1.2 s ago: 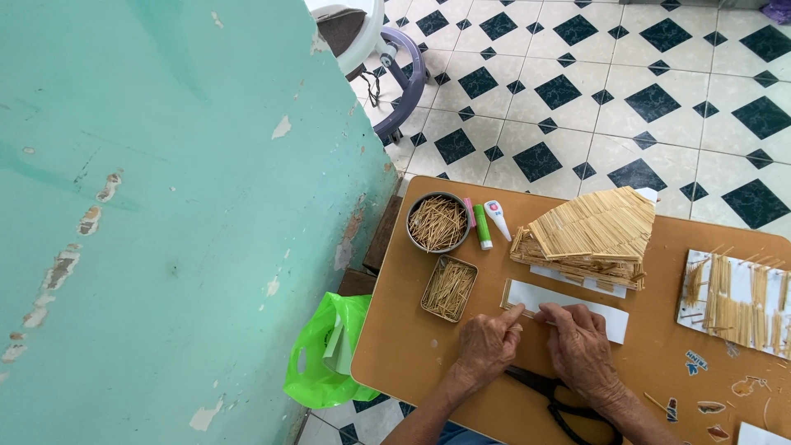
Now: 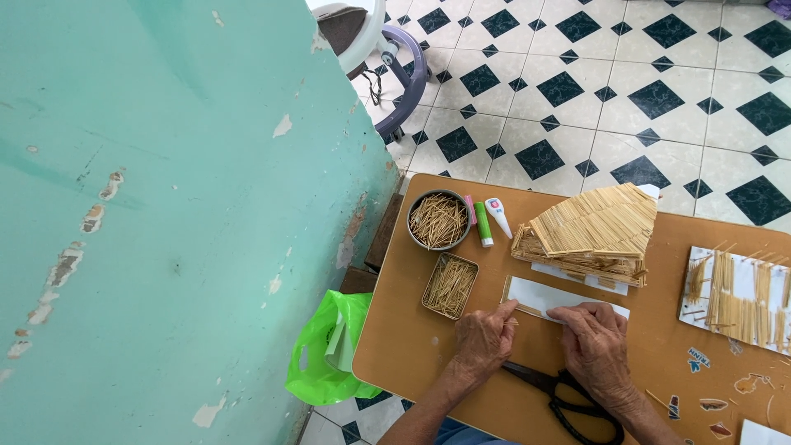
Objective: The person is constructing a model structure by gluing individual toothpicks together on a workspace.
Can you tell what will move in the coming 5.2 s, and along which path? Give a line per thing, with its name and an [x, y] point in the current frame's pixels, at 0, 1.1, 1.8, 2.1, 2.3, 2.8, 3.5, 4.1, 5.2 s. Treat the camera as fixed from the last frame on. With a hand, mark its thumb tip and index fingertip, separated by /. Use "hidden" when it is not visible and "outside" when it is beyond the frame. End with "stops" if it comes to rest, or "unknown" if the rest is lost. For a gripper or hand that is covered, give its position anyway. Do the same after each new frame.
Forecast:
single wooden toothpick: hidden hidden [541, 348] [537, 343] [539, 339] [528, 354] [537, 359] [544, 361] [543, 369]
left hand: [507, 318]/[516, 300] [517, 327]/[526, 322] [538, 348]/[557, 348] [532, 342]/[549, 348] [533, 344]/[538, 348] [532, 354]/[526, 362] [530, 357]/[528, 365] [531, 352]/[522, 362] [536, 359]/[523, 369]
right hand: [571, 324]/[551, 313] [662, 407]/[667, 367] [538, 341]/[543, 317] [537, 329]/[548, 306] [545, 327]/[560, 301] [537, 356]/[540, 350] [554, 357]/[552, 364] [550, 367]/[564, 364] [565, 366]/[559, 376]

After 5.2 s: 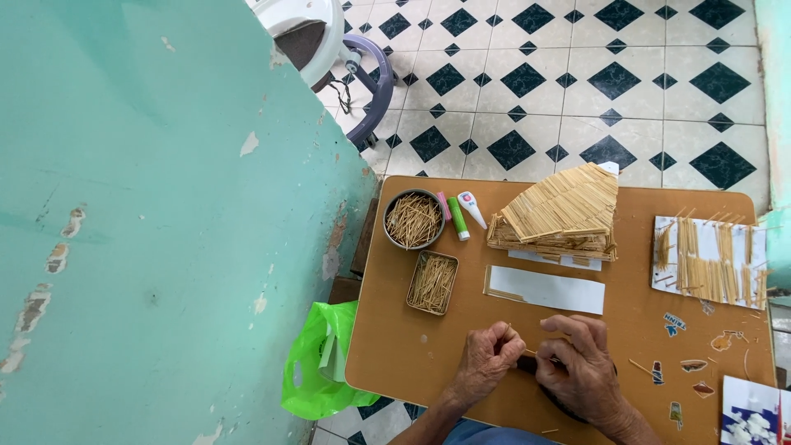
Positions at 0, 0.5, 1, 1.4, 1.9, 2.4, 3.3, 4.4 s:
single wooden toothpick: [529, 351] [545, 349] [545, 335] [552, 348] [550, 344] [554, 345] [563, 350] [565, 357]
blue and white printed card with white blobs: [751, 415] [751, 415] [751, 415] [751, 415] [755, 436] [757, 437] stops
left hand: [522, 342]/[510, 353] [527, 336]/[520, 348] [526, 327]/[521, 339] [534, 337]/[528, 348] [532, 334]/[526, 346] [534, 335]/[529, 346] [563, 353]/[554, 358] [544, 344]/[538, 353]
right hand: [550, 345]/[545, 355] [585, 366]/[590, 367] [780, 406]/[784, 396] [759, 408]/[776, 399] [751, 405]/[762, 401] [769, 392]/[775, 395] [586, 364]/[579, 350] [655, 370]/[655, 350]

